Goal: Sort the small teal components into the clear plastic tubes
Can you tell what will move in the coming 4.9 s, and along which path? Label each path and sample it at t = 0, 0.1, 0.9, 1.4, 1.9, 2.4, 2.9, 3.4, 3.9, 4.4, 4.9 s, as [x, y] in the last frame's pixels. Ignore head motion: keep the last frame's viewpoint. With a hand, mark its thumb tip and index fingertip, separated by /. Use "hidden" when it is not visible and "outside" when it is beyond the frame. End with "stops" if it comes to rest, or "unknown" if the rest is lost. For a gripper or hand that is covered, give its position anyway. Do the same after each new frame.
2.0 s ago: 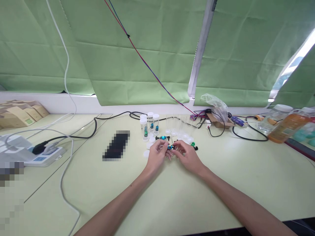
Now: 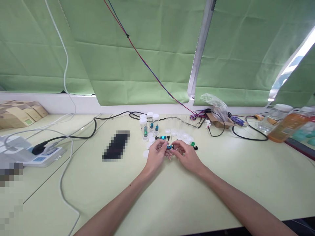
right hand: [172, 150]/[172, 146] [172, 150]/[172, 147] [172, 149]/[172, 147] [173, 148]/[173, 150] [172, 148]/[172, 148] [173, 149]/[172, 150] [174, 147]/[174, 154] [172, 149]/[173, 151] [173, 148]/[173, 151] [173, 149]/[173, 153] [172, 150]/[172, 149]

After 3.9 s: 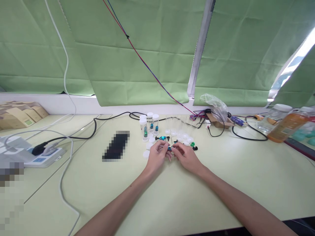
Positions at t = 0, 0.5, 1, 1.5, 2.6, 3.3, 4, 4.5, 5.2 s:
right hand: [172, 148]/[173, 152] [172, 149]/[173, 154] [171, 150]/[172, 150] [173, 148]/[174, 155] [171, 150]/[172, 152] [172, 150]/[173, 155] [173, 147]/[179, 159] [172, 150]/[173, 151] [171, 150]/[173, 151]

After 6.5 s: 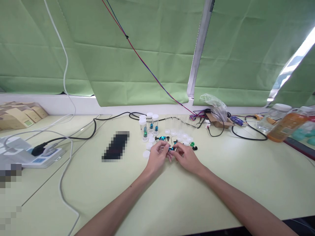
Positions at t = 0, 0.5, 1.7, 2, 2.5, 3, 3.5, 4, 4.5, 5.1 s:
right hand: [171, 151]/[173, 152] [173, 149]/[178, 158] [172, 150]/[172, 150] [174, 148]/[176, 156] [174, 147]/[176, 155] [172, 149]/[175, 154] [173, 149]/[177, 157] [174, 149]/[178, 158] [172, 150]/[172, 149] [172, 150]/[172, 152]

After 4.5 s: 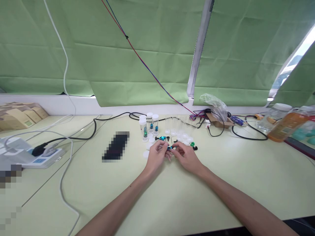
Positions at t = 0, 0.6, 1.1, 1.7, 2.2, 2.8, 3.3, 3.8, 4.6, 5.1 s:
teal metal component with thin stem: [170, 148] [171, 148] [171, 148] [172, 143] [172, 145] [163, 142] [161, 141] [162, 142] [173, 148] [175, 156]
left hand: [171, 142]/[169, 147] [173, 144]/[170, 147] [171, 143]/[167, 139] [173, 147]/[167, 137] [172, 143]/[173, 147] [163, 137]/[163, 142] [161, 137]/[162, 143] [162, 137]/[163, 143] [175, 145]/[178, 151] [178, 151]/[182, 155]
right hand: [172, 150]/[172, 149] [173, 150]/[172, 152] [172, 150]/[172, 151] [174, 147]/[174, 150] [174, 148]/[172, 149] [174, 149]/[171, 149] [174, 155]/[168, 154] [175, 153]/[170, 152] [181, 141]/[177, 137] [180, 141]/[180, 145]

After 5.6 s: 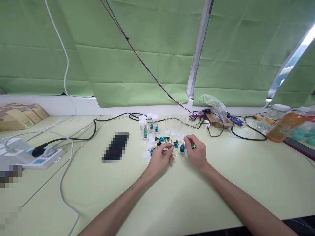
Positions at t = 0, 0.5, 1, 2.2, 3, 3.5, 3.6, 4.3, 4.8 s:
teal metal component with thin stem: [182, 149] [189, 143] [183, 147] [182, 145] [182, 146] [178, 156] [178, 156] [187, 146] [188, 139]
clear plastic tube: hidden hidden hidden [184, 132] [182, 138] [174, 147] [174, 146] stops
left hand: [176, 147]/[176, 148] [175, 148]/[176, 151] [176, 149]/[177, 152] [177, 153]/[179, 155] [173, 150]/[175, 147] [172, 152]/[172, 142] [173, 153]/[173, 144] [169, 152]/[170, 144] [169, 155]/[171, 147]
right hand: [186, 139]/[184, 142] [192, 134]/[188, 135] [183, 136]/[181, 140] [184, 136]/[182, 137] [187, 138]/[185, 140] [185, 146]/[183, 150] [186, 144]/[183, 148] [189, 135]/[187, 139] [198, 130]/[195, 133]

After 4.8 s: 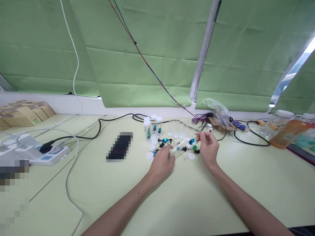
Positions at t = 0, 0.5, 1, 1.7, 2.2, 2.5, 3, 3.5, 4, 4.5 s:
teal metal component with thin stem: [192, 142] [190, 143] [185, 148] [184, 148] [183, 147] [183, 148] [183, 148] [183, 149] [182, 150] [180, 150]
left hand: [172, 156]/[174, 149] [172, 160]/[176, 154] stops
right hand: [202, 133]/[199, 135] [201, 132]/[199, 135] [195, 134]/[195, 137] [193, 135]/[194, 134] [192, 135]/[193, 136] [192, 136]/[192, 137] [191, 137]/[192, 138] [190, 137]/[191, 138] stops

